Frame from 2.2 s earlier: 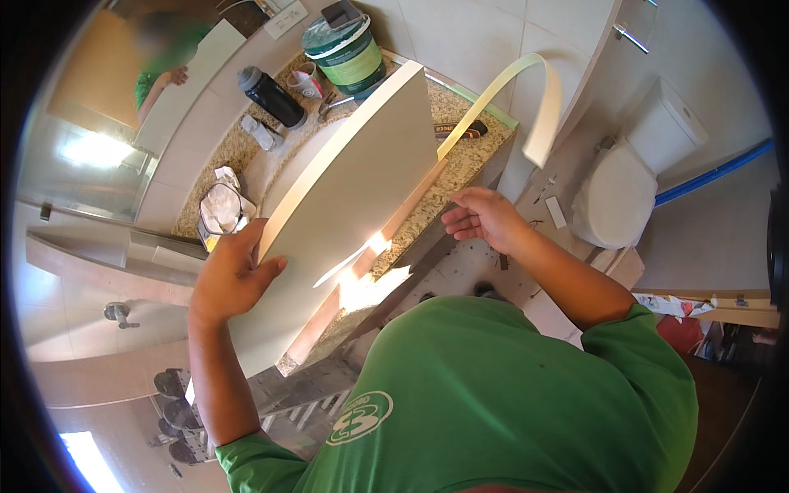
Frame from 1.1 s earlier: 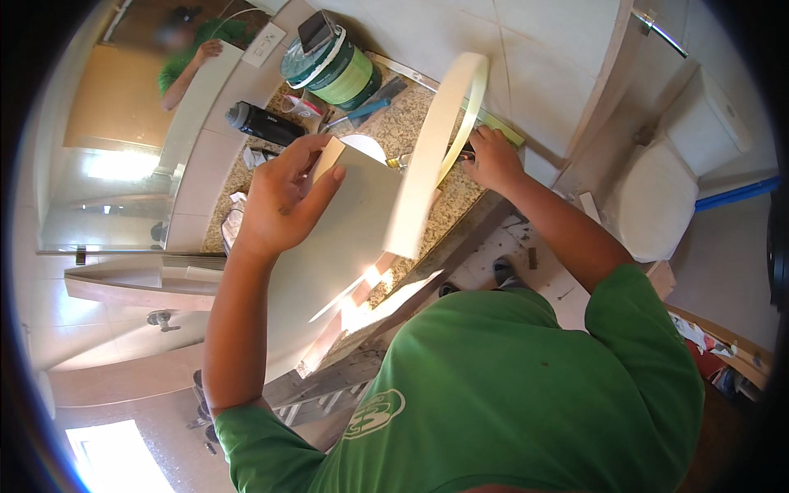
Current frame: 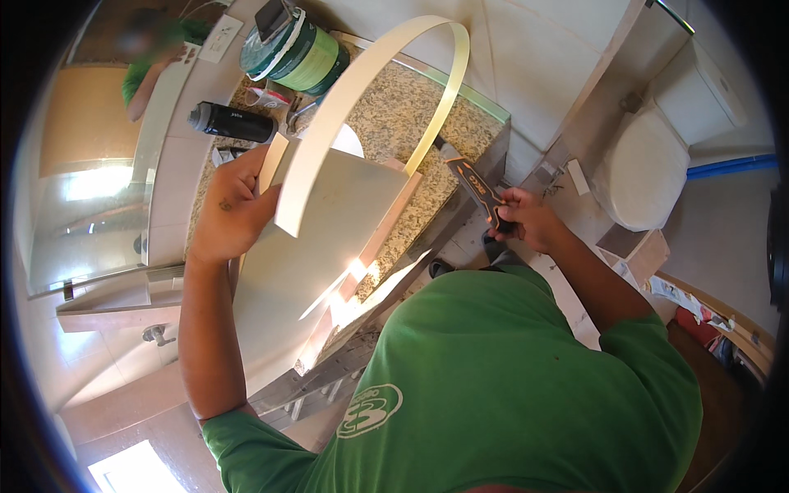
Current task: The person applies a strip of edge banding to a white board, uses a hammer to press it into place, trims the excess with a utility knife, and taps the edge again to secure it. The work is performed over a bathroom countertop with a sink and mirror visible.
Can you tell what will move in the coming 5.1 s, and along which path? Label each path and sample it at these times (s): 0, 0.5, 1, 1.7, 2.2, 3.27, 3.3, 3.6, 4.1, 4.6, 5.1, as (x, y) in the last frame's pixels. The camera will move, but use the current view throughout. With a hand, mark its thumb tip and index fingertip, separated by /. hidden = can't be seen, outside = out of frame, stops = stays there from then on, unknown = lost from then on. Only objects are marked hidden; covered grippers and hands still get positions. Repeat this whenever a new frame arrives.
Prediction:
white board: (314, 253) (308, 241) (307, 234) (306, 234) (306, 231) (311, 227) (311, 227) (312, 223) stops
cream edge banding strip: (422, 22) (399, 11) (437, 40) (435, 55) (437, 66) (444, 65) (445, 65) (445, 61) (436, 69) stops
black and orange utility knife: (475, 185) (476, 201) (469, 197) (462, 194) (448, 197) (447, 198) (447, 198) (448, 194) (443, 197) (442, 197) (452, 205)
left hand: (293, 189)/(297, 163) (283, 184)/(285, 165) (282, 186)/(293, 153) (286, 192)/(298, 156) (293, 186)/(299, 138) (281, 201)/(295, 153) (280, 202)/(295, 153) (277, 203)/(298, 149) (278, 198)/(301, 147) (278, 197)/(296, 156) (277, 196)/(293, 158)
right hand: (499, 208)/(493, 200) (506, 234)/(491, 212) (483, 227)/(472, 215) (476, 212)/(480, 220) (458, 212)/(457, 211) (455, 210)/(456, 216) (454, 210)/(455, 215) (454, 206)/(453, 208) (453, 210)/(449, 205) (454, 211)/(465, 218) (466, 219)/(459, 209)

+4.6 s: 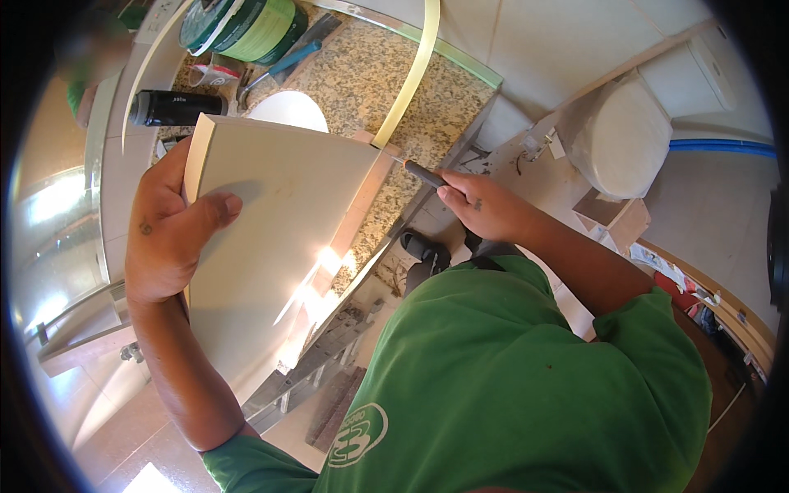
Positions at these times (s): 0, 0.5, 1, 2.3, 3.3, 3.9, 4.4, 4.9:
cream edge banding strip: (432, 22) (427, 19) (439, 7) (435, 7) (428, 15) (432, 7) (428, 11) (421, 5)
black and orange utility knife: (432, 179) (445, 189) (436, 183) (446, 193) (431, 185) (431, 180) (420, 176) (433, 185)
right hand: (441, 191)/(452, 197) (456, 200)/(445, 187) (444, 195)/(448, 193) (449, 197)/(439, 182) (434, 193)/(423, 180) (434, 187)/(424, 173) (422, 181)/(412, 169) (439, 195)/(427, 177)

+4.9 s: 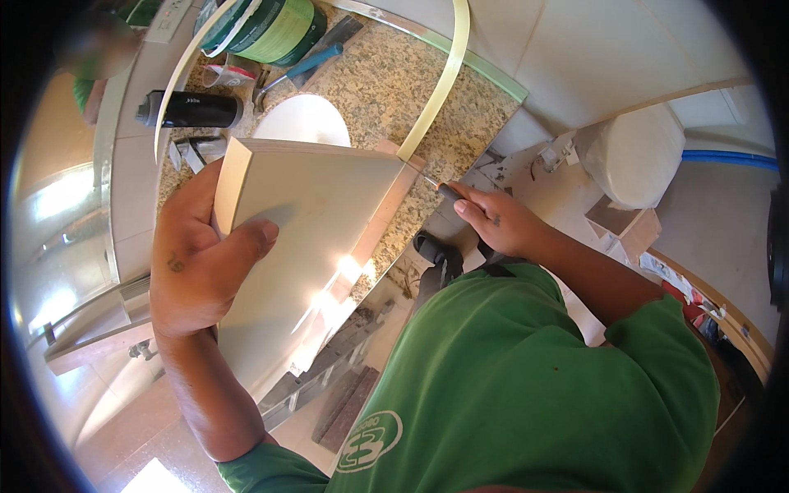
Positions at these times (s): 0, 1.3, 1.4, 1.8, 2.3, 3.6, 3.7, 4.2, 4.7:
cream edge banding strip: (461, 22) (469, 43) (470, 41) (469, 36) (473, 37) (474, 25) (473, 24) (469, 25) (462, 18)
black and orange utility knife: (455, 197) (441, 186) (443, 189) (465, 199) (437, 183) (440, 186) (446, 190) (492, 206) (496, 206)
right hand: (461, 208)/(449, 189) (445, 192)/(440, 194) (449, 194)/(442, 194) (470, 205)/(459, 194) (441, 190)/(442, 197) (441, 189)/(454, 205) (449, 195)/(459, 210) (494, 189)/(470, 204) (518, 179)/(471, 204)

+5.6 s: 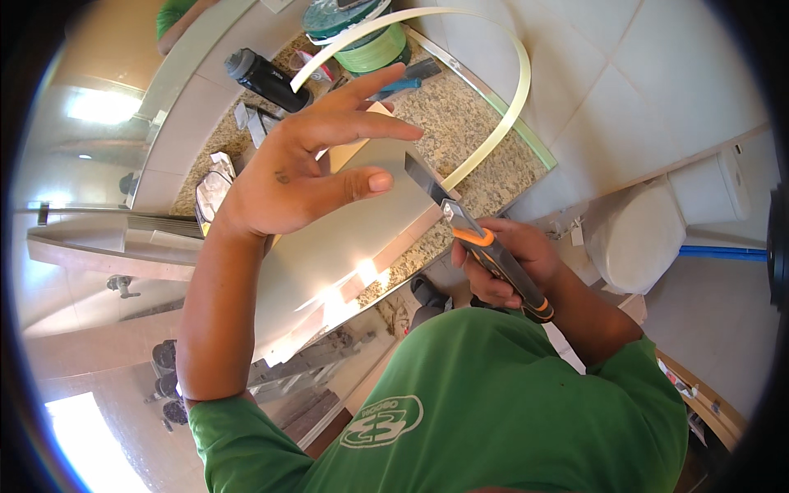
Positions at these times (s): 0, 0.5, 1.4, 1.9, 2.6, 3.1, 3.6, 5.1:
white board: (339, 240) (331, 247) (334, 246) (332, 246) (328, 243) (328, 241) (337, 234) (367, 220)
cream edge banding strip: (481, 15) (478, 13) (481, 16) (481, 14) (478, 13) (478, 12) (480, 15) (531, 80)
black and orange utility knife: (483, 244) (477, 245) (476, 254) (477, 249) (474, 254) (471, 251) (512, 240) (478, 222)
left hand: (387, 185)/(413, 132) (381, 193)/(415, 162) (379, 200)/(392, 180) (381, 189)/(388, 172) (385, 180)/(370, 170) (381, 166)/(368, 169) (379, 161)/(390, 85) (364, 180)/(387, 104)
right hand: (487, 225)/(454, 261) (470, 228)/(442, 256) (468, 219)/(443, 246) (471, 221)/(441, 250) (467, 225)/(437, 245) (467, 217)/(439, 242) (514, 214)/(487, 214) (485, 237)/(475, 211)

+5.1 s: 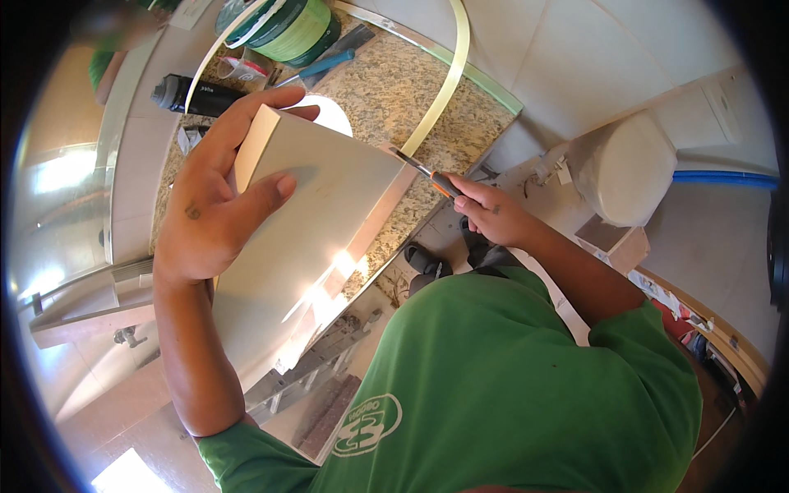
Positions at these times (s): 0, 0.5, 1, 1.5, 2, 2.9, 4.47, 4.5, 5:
white board: (302, 232) (307, 228) (301, 223) (290, 219) (290, 218) (308, 226) stops
cream edge banding strip: (460, 17) (472, 30) (462, 33) (446, 11) outside (471, 24) (472, 27) (471, 27) (473, 13)
black and orange utility knife: (448, 187) (439, 186) (441, 191) (448, 193) (466, 209) (441, 187) (438, 192) (441, 194) (444, 186)
left hand: (284, 191)/(295, 94) (275, 200)/(297, 120) (273, 200)/(290, 121) (273, 193)/(292, 124) (272, 194)/(292, 126) (272, 201)/(290, 125) (273, 206)/(290, 124) (273, 206)/(290, 125) (276, 199)/(292, 124)
right hand: (458, 202)/(443, 176) (449, 200)/(438, 174) (451, 205)/(439, 178) (457, 212)/(447, 182) (477, 222)/(465, 194) (435, 191)/(448, 206) (436, 196)/(452, 213) (439, 198)/(455, 215) (443, 190)/(460, 209)

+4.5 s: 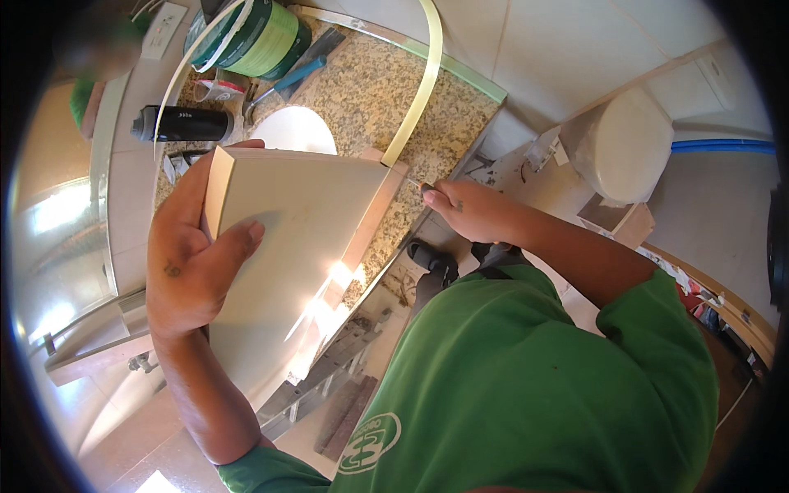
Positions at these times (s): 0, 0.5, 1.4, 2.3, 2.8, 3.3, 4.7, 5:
white board: (286, 254) (289, 253) (289, 254) (290, 254) (292, 254) (291, 259) (273, 270) (279, 259)
cream edge banding strip: (432, 15) outside (433, 1) outside outside (368, 8) (346, 36) (346, 36)
black and orange utility knife: (430, 191) (432, 182) (436, 184) (448, 192) (427, 186) (459, 199) (336, 93) (341, 93)
left hand: (248, 235)/(255, 149) (250, 228)/(258, 147) (251, 227)/(257, 152) (253, 226)/(256, 152) (255, 233)/(259, 151) (259, 226)/(263, 156) (281, 199)/(266, 150) (268, 197)/(259, 151)
right hand: (428, 196)/(447, 210) (430, 188)/(452, 205) (433, 188)/(452, 207) (440, 191)/(456, 208) (424, 191)/(442, 205) (453, 201)/(461, 209) (352, 104)/(347, 89) (346, 103)/(340, 87)

